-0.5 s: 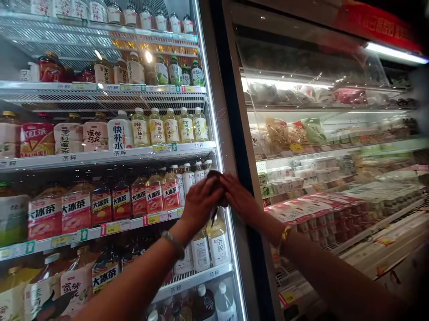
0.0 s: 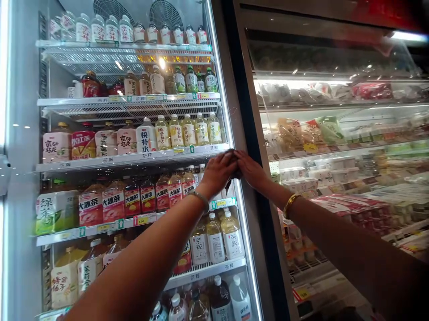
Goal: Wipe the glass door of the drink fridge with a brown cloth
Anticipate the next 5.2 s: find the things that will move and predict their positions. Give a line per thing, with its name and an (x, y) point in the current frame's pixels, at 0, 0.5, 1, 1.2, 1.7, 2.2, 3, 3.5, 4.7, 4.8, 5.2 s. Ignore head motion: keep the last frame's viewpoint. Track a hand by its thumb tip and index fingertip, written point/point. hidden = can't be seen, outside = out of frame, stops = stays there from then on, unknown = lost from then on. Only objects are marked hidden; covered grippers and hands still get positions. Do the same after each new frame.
brown cloth: (233, 164) (217, 154) (197, 153) (207, 183) (188, 176) (170, 173) (162, 189) (145, 184) (124, 189) (141, 201) (119, 195)
left hand: (234, 173)/(237, 166) (223, 165)/(225, 157) (205, 163)/(204, 154) (209, 181)/(213, 173) (194, 181)/(196, 174) (177, 182)/(176, 174) (163, 195)/(167, 187) (156, 194)/(157, 185) (134, 199)/(130, 189) (142, 206)/(142, 197) (130, 202)/(127, 194)
right hand: (237, 162)/(231, 154) (228, 161)/(225, 152) (215, 160)/(212, 150) (209, 165)/(204, 155) (199, 171)/(193, 159) (188, 178)/(182, 166) (177, 185)/(170, 173) (169, 189)/(161, 177) (162, 197)/(150, 186) (161, 196)/(151, 184) unknown

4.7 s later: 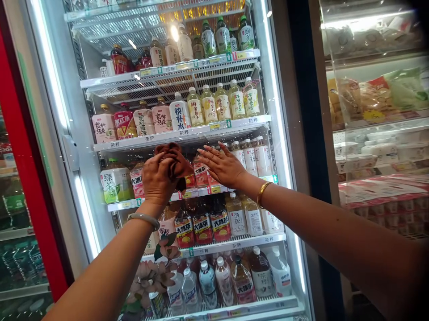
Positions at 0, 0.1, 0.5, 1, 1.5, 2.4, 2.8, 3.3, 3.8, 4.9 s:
brown cloth: (172, 162) (188, 174) (168, 168) (177, 178) (186, 179) (183, 170) (198, 166) (229, 161) (272, 171) (286, 146)
left hand: (181, 172)/(178, 162) (189, 179)/(189, 170) (178, 175)/(174, 167) (176, 183)/(173, 175) (187, 186)/(187, 177) (196, 178)/(191, 169) (210, 175)/(207, 166) (234, 171)/(235, 161) (262, 173)/(270, 169) (290, 182)/(283, 158)

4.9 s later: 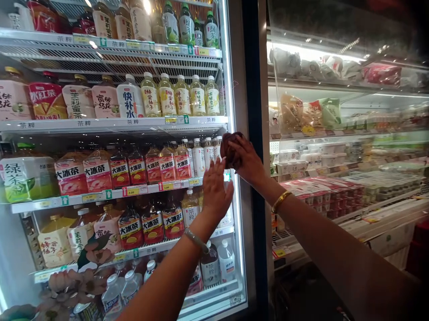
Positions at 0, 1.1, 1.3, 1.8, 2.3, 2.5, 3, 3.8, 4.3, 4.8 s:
brown cloth: (231, 150) (208, 193) (221, 215) (214, 219) (206, 217) (196, 203) (183, 203) (181, 220) (168, 227) (162, 241)
left hand: (230, 183)/(223, 161) (203, 210)/(191, 193) (200, 212)/(189, 195) (198, 216)/(188, 198) (182, 218)/(170, 201) (181, 218)/(171, 201) (174, 220)/(164, 201) (152, 225)/(143, 206) (139, 227)/(130, 209) (129, 231)/(122, 213)
right hand: (232, 161)/(227, 147) (213, 204)/(207, 191) (222, 220)/(216, 209) (217, 225)/(209, 214) (208, 225)/(200, 216) (200, 216)/(191, 204) (191, 215)/(180, 203) (187, 229)/(177, 217) (170, 235)/(163, 224) (164, 246)/(159, 238)

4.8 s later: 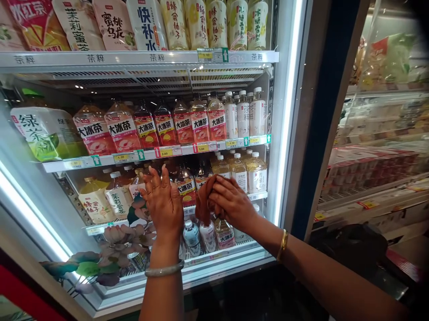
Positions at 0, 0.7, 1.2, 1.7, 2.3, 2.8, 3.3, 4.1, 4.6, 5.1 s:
brown cloth: (209, 198) (226, 178) (205, 189) (168, 192) (133, 174) (92, 186) (155, 190) (236, 197) (252, 200) (268, 195)
left hand: (174, 186)/(163, 167) (218, 193)/(209, 173) (174, 190)/(164, 170) (150, 195)/(144, 175) (118, 203)/(103, 181) (88, 213)/(78, 190) (138, 206)/(127, 184) (218, 201)/(214, 183) (233, 204)/(228, 186) (245, 206)/(243, 188)
right hand: (212, 202)/(205, 195) (224, 192)/(220, 181) (200, 197)/(195, 193) (166, 199)/(158, 194) (131, 192)/(127, 186) (98, 198)/(97, 192) (156, 204)/(151, 197) (233, 206)/(232, 201) (251, 208)/(249, 203) (265, 204)/(263, 201)

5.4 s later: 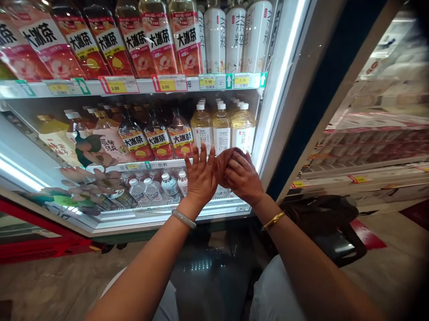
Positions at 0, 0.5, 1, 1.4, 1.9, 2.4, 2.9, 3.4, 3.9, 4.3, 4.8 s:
brown cloth: (228, 167) (224, 171) (214, 175) (211, 172) (207, 176) (208, 175) (199, 172) (194, 171) (178, 174) (175, 166) (169, 165)
left hand: (214, 169)/(213, 147) (210, 174)/(209, 154) (199, 179)/(199, 159) (198, 178)/(196, 158) (196, 178)/(192, 159) (197, 176)/(192, 156) (187, 175)/(179, 156) (178, 170)/(169, 149) (162, 169)/(149, 147) (161, 169)/(147, 147) (155, 170)/(141, 146)
right hand: (229, 173)/(227, 169) (224, 178)/(220, 174) (211, 182)/(208, 179) (208, 180)/(207, 174) (204, 182)/(202, 178) (207, 180)/(204, 174) (194, 181)/(192, 177) (190, 181)/(186, 173) (173, 184)/(166, 178) (169, 175)/(163, 164) (166, 175)/(161, 171)

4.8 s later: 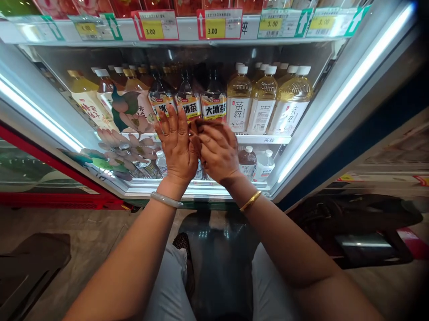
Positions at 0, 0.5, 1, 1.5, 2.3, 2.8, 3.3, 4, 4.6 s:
brown cloth: (208, 136) (212, 140) (224, 135) (240, 134) (295, 103) (289, 109) (290, 115) (283, 125) (311, 111)
left hand: (195, 139)/(182, 108) (199, 141)/(187, 110) (210, 136)/(192, 107) (229, 129)/(209, 101) (257, 132)/(237, 99) (262, 131)/(251, 98) (262, 134)/(264, 102) (264, 135)/(266, 104) (258, 133)/(253, 101)
right hand: (204, 147)/(198, 142) (207, 147)/(201, 142) (219, 141)/(210, 137) (236, 140)/(225, 135) (281, 118)/(284, 105) (284, 123)/(280, 112) (285, 129)/(287, 118) (283, 132)/(282, 118) (301, 123)/(306, 105)

